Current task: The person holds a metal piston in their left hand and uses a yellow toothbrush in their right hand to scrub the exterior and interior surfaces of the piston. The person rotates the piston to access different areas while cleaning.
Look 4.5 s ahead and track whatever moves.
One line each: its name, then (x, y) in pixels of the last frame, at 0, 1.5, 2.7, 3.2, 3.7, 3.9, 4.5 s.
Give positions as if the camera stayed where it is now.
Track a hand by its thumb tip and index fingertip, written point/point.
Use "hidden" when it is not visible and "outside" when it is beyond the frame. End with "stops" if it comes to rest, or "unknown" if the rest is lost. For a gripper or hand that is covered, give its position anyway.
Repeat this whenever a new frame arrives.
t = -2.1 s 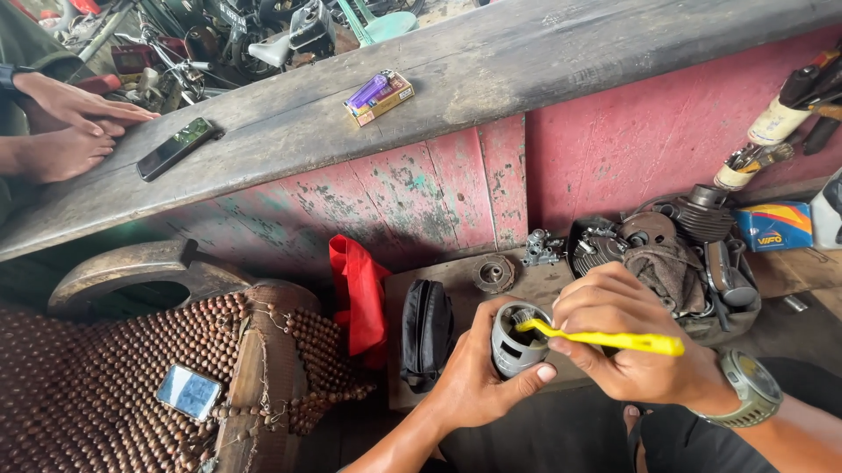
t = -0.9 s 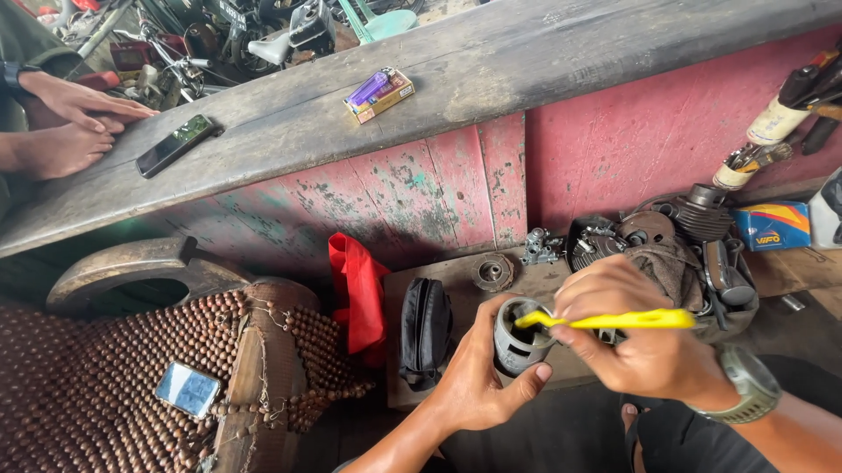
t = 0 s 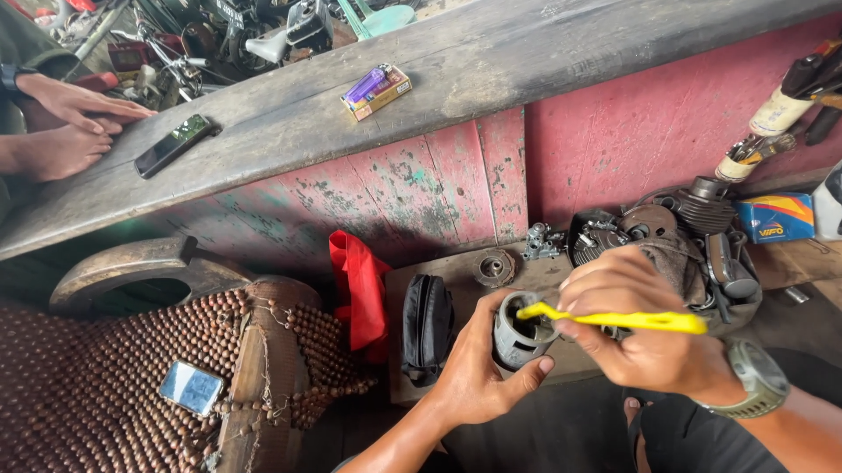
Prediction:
yellow toothbrush: (613, 319) (611, 330) (596, 332) (592, 337) (610, 325) (592, 337) (596, 329)
right hand: (559, 322)/(569, 314) (554, 328)/(562, 320) (546, 333)/(554, 323) (542, 338)/(551, 326) (556, 325)/(564, 319) (544, 339)/(552, 327) (547, 333)/(556, 323)

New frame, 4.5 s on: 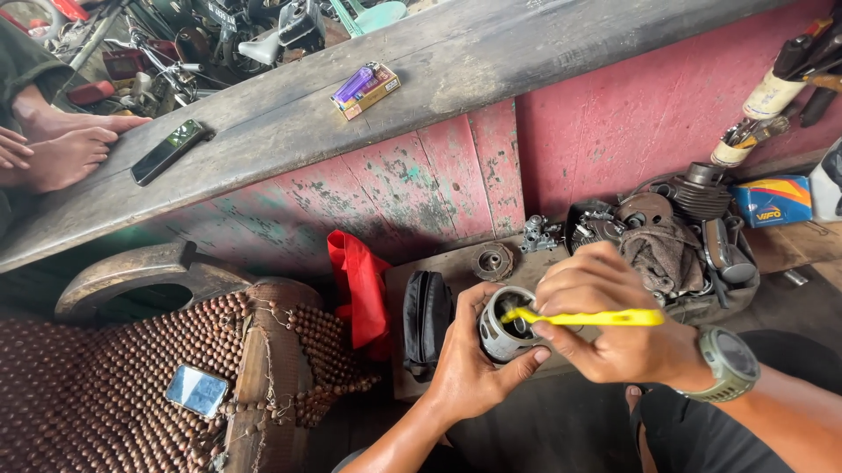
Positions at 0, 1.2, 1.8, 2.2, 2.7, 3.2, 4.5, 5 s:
yellow toothbrush: (584, 318) (583, 308) (563, 315) (568, 304) (559, 306) (562, 302) (566, 315) (568, 310)
left hand: (544, 353)/(501, 292) (538, 346)/(499, 288) (531, 342)/(499, 284) (538, 349)/(506, 288) stops
right hand: (537, 324)/(545, 313) (542, 317)/(543, 301) (524, 320)/(525, 307) (528, 319)/(535, 304) (527, 322)/(528, 311) stops

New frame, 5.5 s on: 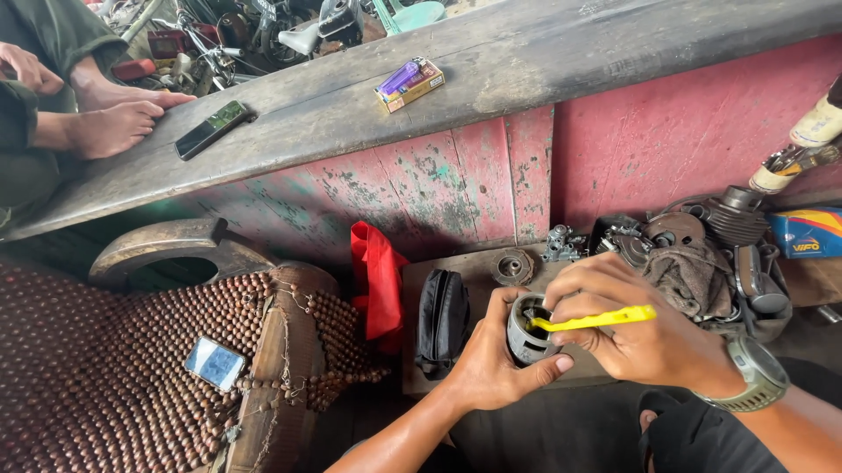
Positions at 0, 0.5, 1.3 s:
yellow toothbrush: (592, 321) (612, 311) (605, 307)
right hand: (557, 335)/(557, 327) (573, 324)/(572, 313) (564, 320)/(571, 306)

